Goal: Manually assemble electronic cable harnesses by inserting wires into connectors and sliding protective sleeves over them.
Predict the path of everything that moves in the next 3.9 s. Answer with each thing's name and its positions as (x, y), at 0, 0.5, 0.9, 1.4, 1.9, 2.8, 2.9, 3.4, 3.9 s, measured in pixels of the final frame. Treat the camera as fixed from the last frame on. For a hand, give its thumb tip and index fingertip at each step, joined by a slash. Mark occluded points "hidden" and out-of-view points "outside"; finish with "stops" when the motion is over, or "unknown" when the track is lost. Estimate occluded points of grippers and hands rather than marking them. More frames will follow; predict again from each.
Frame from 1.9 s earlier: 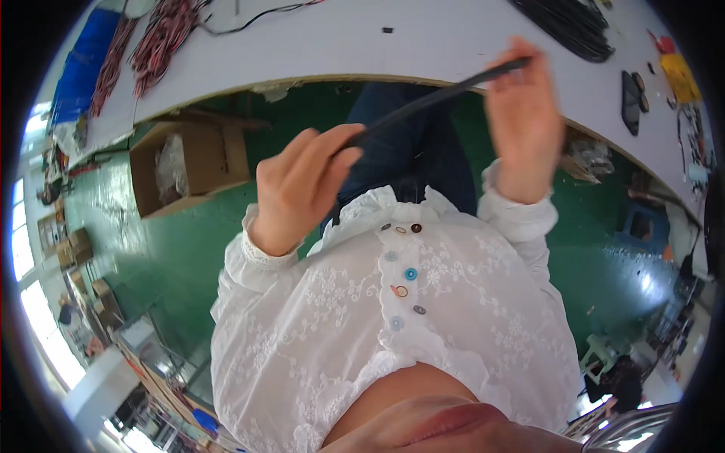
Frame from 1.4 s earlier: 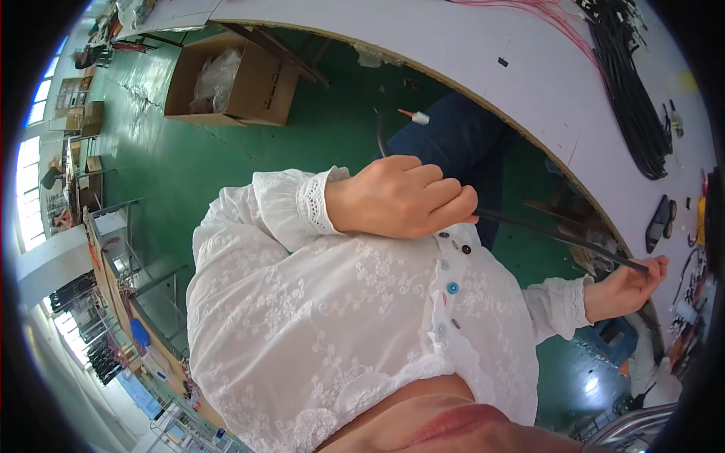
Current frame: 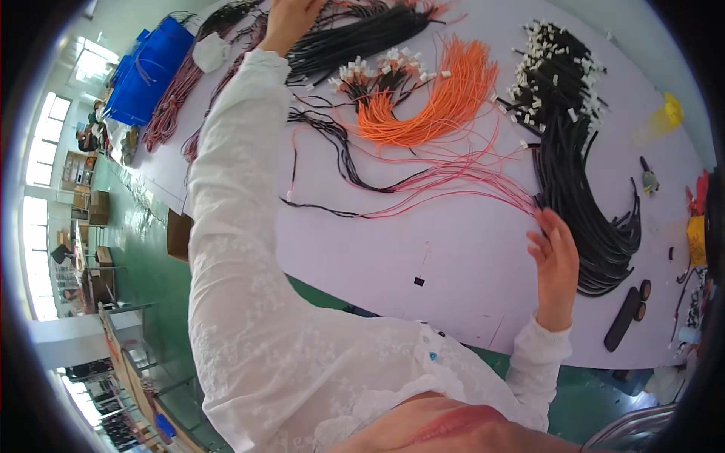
orange wires with white connector: (299, 128) (299, 128) (302, 128) (354, 264) (358, 272) (365, 343) (371, 339) (377, 318) (379, 295)
bunch of red and black wires: (387, 190) (387, 190) (387, 190) (387, 190) (387, 190) (387, 190) (387, 190) (406, 225) (398, 227)
left hand: outside (319, 81)/(323, 78) (302, 140)/(292, 137) (347, 288)/(347, 279) (302, 347)/(309, 338) (303, 268)/(304, 260) (325, 252)/(330, 241) (342, 181)/(352, 176) (364, 219)/(368, 210)
right hand: (560, 231)/(548, 211) (562, 276)/(554, 263) (525, 309)/(514, 298) (381, 245)/(355, 244) (386, 155)/(370, 166) (373, 294)/(361, 308) (390, 285)/(374, 296) (403, 269)/(384, 272) (430, 233)/(413, 227)

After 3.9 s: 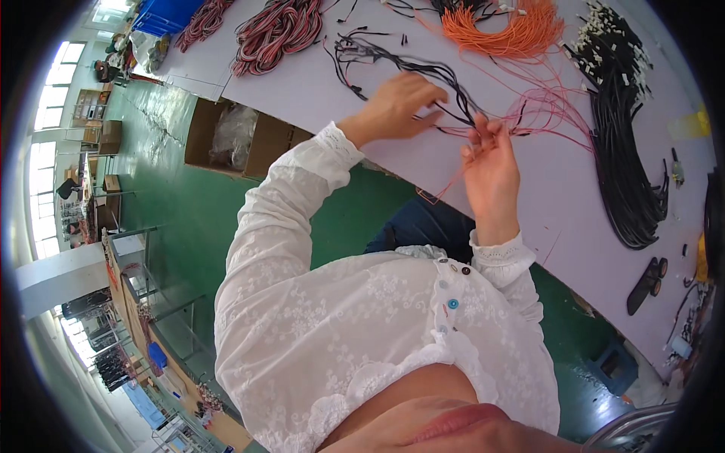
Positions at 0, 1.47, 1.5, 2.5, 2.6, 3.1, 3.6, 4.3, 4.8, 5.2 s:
orange wires with white connector: (449, 185) (483, 217) (484, 219) (503, 227) (501, 225) (494, 227) (519, 237) (531, 243) (534, 244) (525, 240)
red and black wire lead: (476, 122) (411, 235) (405, 241) (466, 243) (465, 239) (461, 234) (468, 241) (486, 247) stops
bunch of red and black wires: (476, 119) (463, 79) stops
left hand: (439, 109)/(448, 97) (371, 250)/(371, 247) (367, 253)/(367, 251) (520, 199)/(528, 201) (516, 198)/(524, 198) (514, 192)/(519, 185) (520, 201)/(530, 197) (535, 212)/(545, 200) (544, 213)/(550, 205) (543, 211)/(545, 206)
right hand: (506, 130)/(491, 122) (551, 151)/(548, 155) (552, 151)/(548, 156) (511, 214)/(487, 224) (508, 214)/(487, 223) (512, 208)/(499, 199) (528, 212)/(522, 210) (542, 219)/(539, 215) (549, 223)/(543, 218) (552, 220)/(544, 215)

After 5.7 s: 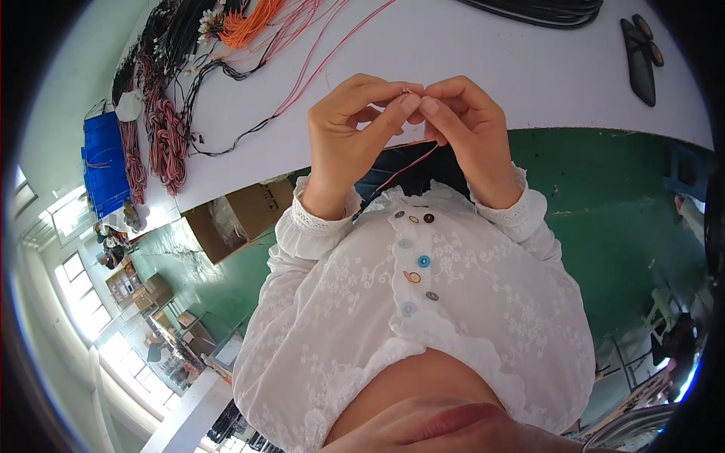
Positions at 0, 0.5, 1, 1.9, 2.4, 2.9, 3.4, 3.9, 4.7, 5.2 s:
orange wires with white connector: (419, 142) (511, 140) (582, 194) (451, 146) (422, 158) (429, 161) (449, 155) (412, 177) (402, 159) (403, 153)
red and black wire lead: (381, 188) (455, 166) (559, 182) (451, 146) (422, 159) (429, 162) (449, 156) (412, 177) (403, 161) (403, 154)
black protective sleeve: hidden hidden (543, 37) (295, 190) (286, 191) (289, 182) (289, 182) (293, 187) (277, 184) (271, 182)
left hand: (413, 101)/(416, 90) (499, 84)/(510, 75) (538, 44)/(542, 36) (378, 156)/(387, 129) (373, 179)/(385, 152) (378, 181)/(393, 158) (384, 182)/(395, 163) (396, 183)/(400, 175) (368, 169)/(367, 162) (365, 166)/(364, 154)
right hand: (428, 101)/(420, 98) (533, 116)/(526, 111) (639, 188)/(634, 181) (457, 149)/(451, 142) (432, 166)/(435, 161) (441, 163)/(442, 159) (429, 163)/(416, 144) (409, 181)/(387, 140) (431, 161)/(427, 156) (448, 150)/(442, 147)

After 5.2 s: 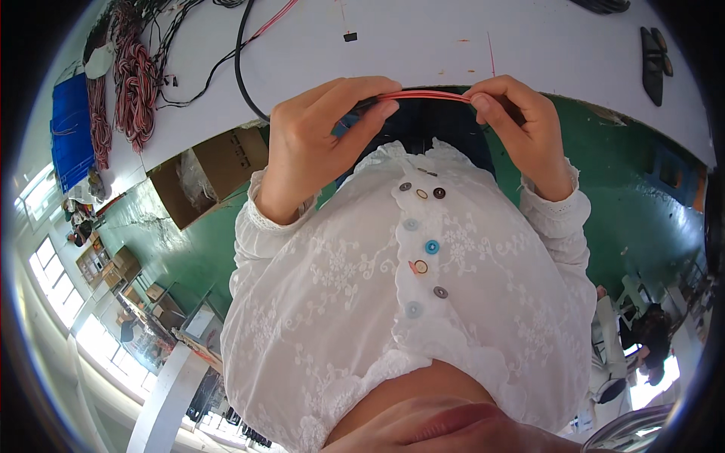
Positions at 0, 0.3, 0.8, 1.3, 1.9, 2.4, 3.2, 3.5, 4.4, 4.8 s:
orange wires with white connector: (431, 95) (435, 97) (430, 99) (425, 109) (429, 100) (442, 101) (458, 92) (474, 109) (471, 167) (455, 173)
red and black wire lead: (431, 96) (435, 98) (430, 100) (425, 110) (429, 100) (442, 101) (458, 92) (474, 109) (471, 167) (455, 173)
black protective sleeve: (264, 117) (264, 114) (267, 114) (275, 113) (273, 114) (267, 107) (284, 97) (296, 104) (343, 178) (328, 190)
left hand: (385, 104)/(388, 89) (391, 107)/(397, 87) (387, 100)/(390, 90) (388, 111)/(386, 103) (392, 98)/(392, 98) (390, 99)/(391, 97) (412, 92)/(417, 90) (431, 106)/(435, 101) (449, 175)/(457, 163) (429, 173)/(435, 170)
right hand: (479, 100)/(470, 97) (473, 102)/(463, 101) (469, 112)/(461, 105) (459, 119)/(452, 112) (466, 118)/(463, 106) (480, 124)/(478, 114) (492, 109)/(493, 104) (506, 129)/(511, 124) (481, 175)/(479, 139) (468, 185)/(456, 145)

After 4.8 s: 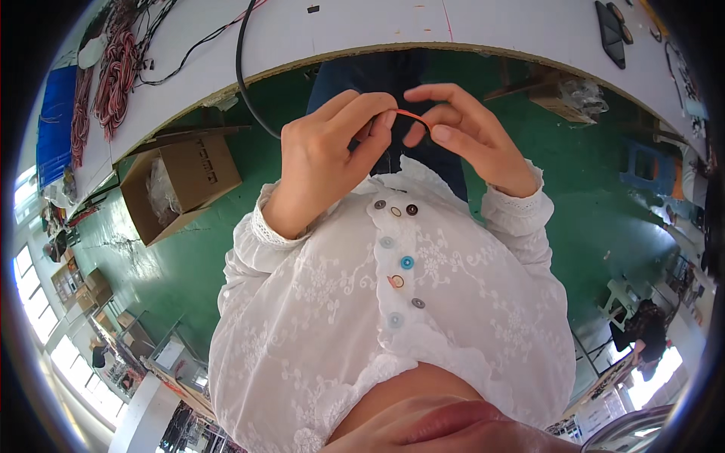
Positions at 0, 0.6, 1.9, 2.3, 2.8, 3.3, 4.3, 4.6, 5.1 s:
orange wires with white connector: (413, 116) (401, 124) (388, 113) (388, 115) hidden hidden hidden hidden hidden
red and black wire lead: (413, 116) (401, 124) (388, 113) (388, 115) hidden hidden hidden hidden hidden
black protective sleeve: (274, 135) (279, 139) (267, 129) (276, 126) (277, 125) (273, 132) (236, 85) (249, 100) (408, 147)
left hand: (385, 116)/(391, 109) (389, 131)/(390, 121) (369, 125)/(371, 120) (372, 125)/(377, 119) (377, 125)/(379, 119) (369, 126)/(374, 118) (251, 57)/(239, 51) (268, 83)/(251, 80) (355, 167)/(337, 163)
right hand: (430, 127)/(413, 92) (412, 125)/(409, 116) (412, 120)/(404, 104) (401, 126)/(397, 114) (401, 123)/(399, 111) (406, 117)/(400, 107) (375, 32)/(356, 26) outside (636, 85)/(634, 81)

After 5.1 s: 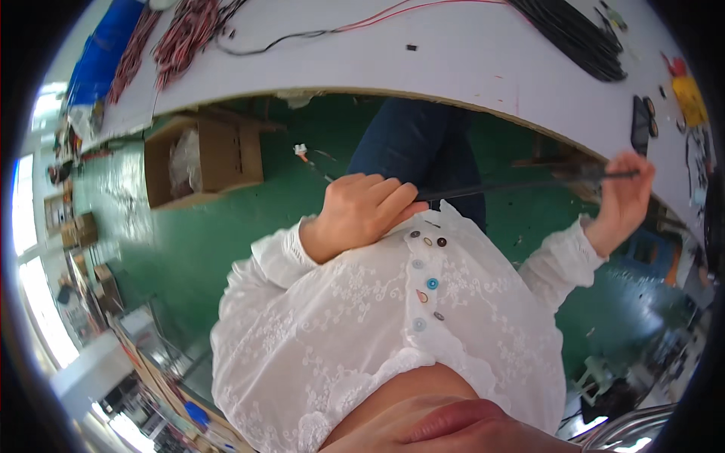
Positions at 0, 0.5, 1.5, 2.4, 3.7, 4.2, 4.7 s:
black protective sleeve: (459, 193) (461, 172) hidden hidden hidden hidden hidden
red and black wire lead: (336, 31) (336, 31) (336, 31) (411, 44) (393, 52) (494, 120) (521, 157)
left hand: (414, 197)/(400, 189) (389, 184)/(382, 169) outside (344, 62)/(352, 42) outside (416, 33)/(430, 42) (482, 50)/(495, 61)
right hand: (651, 177)/(650, 173) (631, 164)/(629, 158) (595, 62)/(585, 58) (402, 49)/(379, 53) (411, 56)/(396, 62) (502, 139)/(494, 156) (538, 195)/(530, 190)

